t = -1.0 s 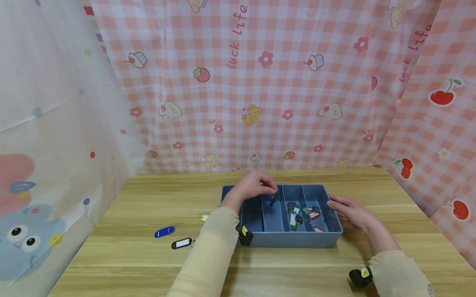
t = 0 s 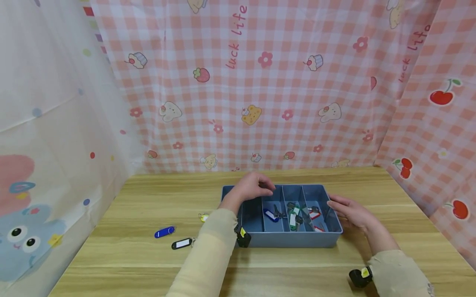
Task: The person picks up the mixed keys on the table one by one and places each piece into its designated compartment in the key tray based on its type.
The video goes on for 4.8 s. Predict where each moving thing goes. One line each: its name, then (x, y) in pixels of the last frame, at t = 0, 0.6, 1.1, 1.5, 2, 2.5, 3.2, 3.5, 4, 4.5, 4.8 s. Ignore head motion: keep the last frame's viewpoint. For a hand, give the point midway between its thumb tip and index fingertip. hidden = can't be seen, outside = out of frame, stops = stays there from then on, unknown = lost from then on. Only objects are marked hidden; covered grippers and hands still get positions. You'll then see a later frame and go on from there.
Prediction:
left hand: (271, 189) (269, 188) (268, 189) (269, 189) (265, 188) (256, 188) (233, 193) (222, 195) (202, 196) (187, 201) (182, 205)

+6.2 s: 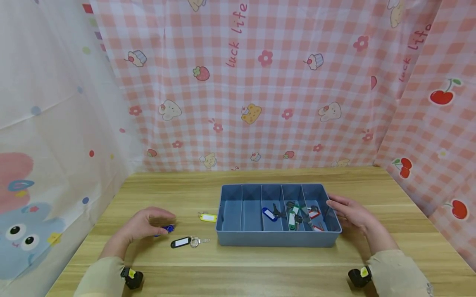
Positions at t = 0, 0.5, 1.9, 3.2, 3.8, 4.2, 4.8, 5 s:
key with blue tag: (167, 229) (167, 229) hidden (169, 221) (177, 215) (181, 212) (194, 208) (198, 206)
left hand: (174, 222) (174, 224) (175, 225) (172, 210) (176, 205) (181, 202) (192, 197) (196, 195)

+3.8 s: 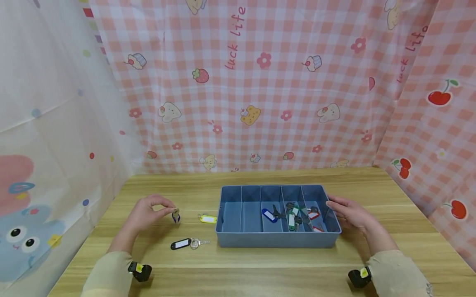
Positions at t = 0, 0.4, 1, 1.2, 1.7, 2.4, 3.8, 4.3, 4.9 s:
key with blue tag: (176, 216) (180, 213) (193, 209) (197, 207) (205, 203) (224, 199) (262, 206) (271, 209) (274, 210)
left hand: (176, 206) (180, 204) (192, 198) (196, 196) (205, 192) (223, 188) (261, 196) (271, 198) (275, 199)

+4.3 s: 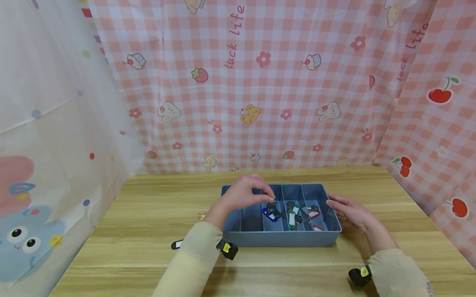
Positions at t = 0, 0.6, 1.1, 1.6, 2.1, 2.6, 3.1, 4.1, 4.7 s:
left hand: (271, 197) (275, 198) (275, 197) (274, 196) (274, 195) (274, 188) (274, 187) (270, 190) (257, 190)

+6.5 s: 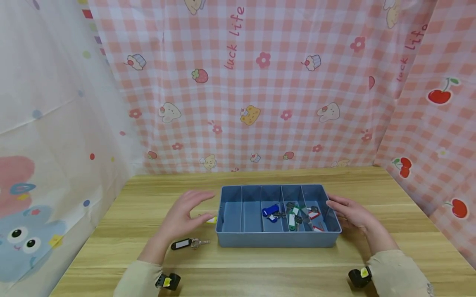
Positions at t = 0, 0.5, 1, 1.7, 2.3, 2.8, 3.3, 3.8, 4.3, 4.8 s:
key with black tag: (188, 243) (188, 243) (188, 243) (188, 243) (188, 243) (191, 243) (191, 244) (192, 242) (190, 237) (193, 230)
left hand: (214, 203) (204, 212) (197, 222) (196, 231) (195, 236) (194, 237) (193, 236) (192, 231) (191, 225) (191, 218)

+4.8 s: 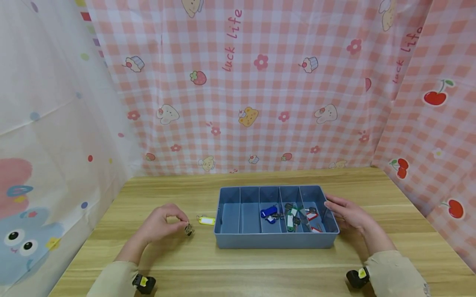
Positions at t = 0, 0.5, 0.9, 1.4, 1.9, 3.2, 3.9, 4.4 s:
key with black tag: (189, 229) (189, 224) (193, 220) (203, 212) (214, 206) (242, 203) (247, 204) (250, 205)
left hand: (189, 220) (190, 212) (193, 208) (202, 201) (213, 195) (242, 190) (248, 192) (251, 194)

